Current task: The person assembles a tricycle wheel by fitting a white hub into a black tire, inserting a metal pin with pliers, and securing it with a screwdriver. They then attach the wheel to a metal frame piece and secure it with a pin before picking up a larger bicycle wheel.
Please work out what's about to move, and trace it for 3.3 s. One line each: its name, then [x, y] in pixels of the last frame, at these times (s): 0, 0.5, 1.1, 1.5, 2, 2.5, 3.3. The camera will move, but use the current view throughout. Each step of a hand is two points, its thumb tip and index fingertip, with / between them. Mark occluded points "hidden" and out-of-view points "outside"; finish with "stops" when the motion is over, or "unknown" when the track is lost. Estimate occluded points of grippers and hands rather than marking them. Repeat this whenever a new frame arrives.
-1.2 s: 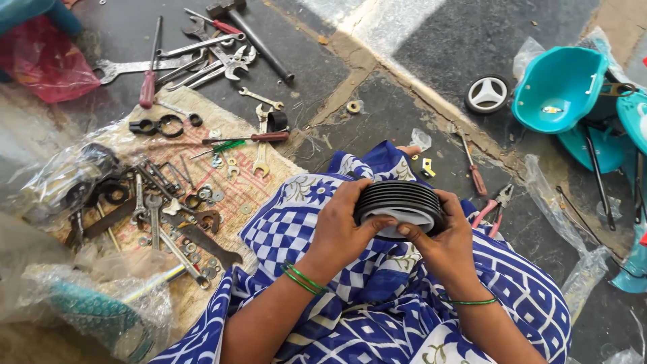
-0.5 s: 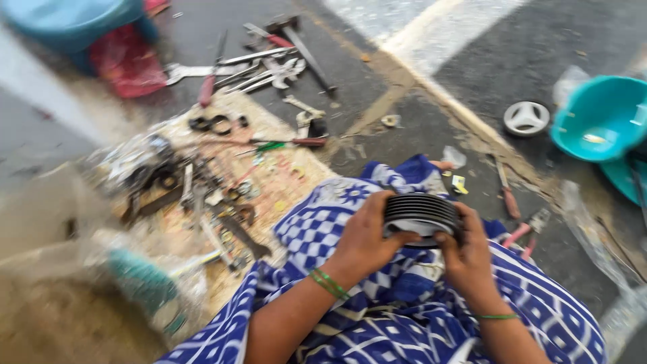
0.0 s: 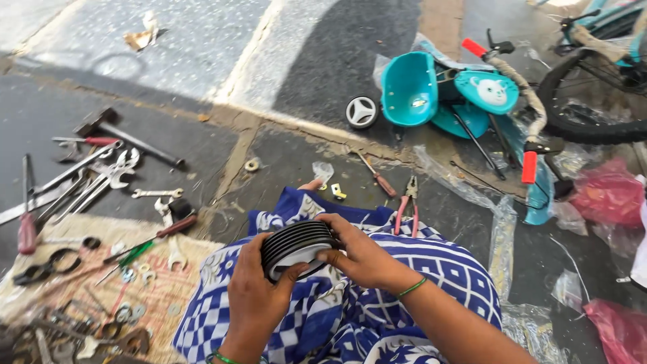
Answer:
small black wheel with white hub: [299, 250] [332, 116] [364, 97] [371, 97] stops
left hand: [306, 263]/[267, 235] [347, 221]/[333, 188] [335, 251]/[332, 229] [323, 256]/[318, 237] [316, 250]/[311, 235] [332, 250]/[325, 236] [339, 248]/[331, 235]
right hand: [319, 258]/[316, 222] [348, 134]/[350, 104] [377, 108]/[378, 89] [393, 167]/[405, 142] [468, 277]/[474, 267] [565, 332]/[592, 322] outside

